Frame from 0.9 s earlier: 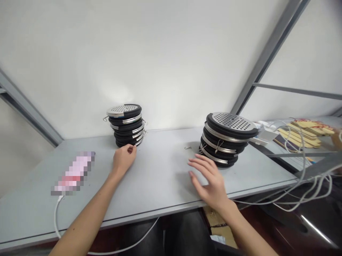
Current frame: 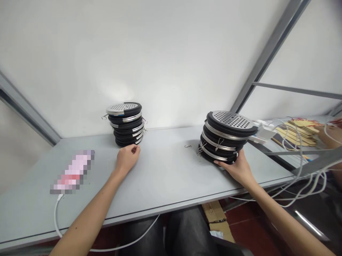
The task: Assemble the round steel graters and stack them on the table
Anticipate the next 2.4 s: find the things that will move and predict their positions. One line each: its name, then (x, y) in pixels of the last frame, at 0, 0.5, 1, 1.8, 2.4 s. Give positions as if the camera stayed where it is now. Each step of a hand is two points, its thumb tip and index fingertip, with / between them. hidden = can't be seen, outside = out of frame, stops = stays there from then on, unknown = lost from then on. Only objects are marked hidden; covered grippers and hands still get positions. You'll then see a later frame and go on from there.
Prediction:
stack of round steel graters with black rims: (226, 138) (214, 130) (196, 125) (175, 123) (170, 122)
left hand: (139, 147)/(139, 152) (142, 149)/(142, 154) (144, 150)/(143, 155) stops
right hand: (216, 159)/(232, 141) (210, 151)/(218, 133) (199, 145)/(204, 126) (180, 142)/(186, 122) (174, 141)/(181, 121)

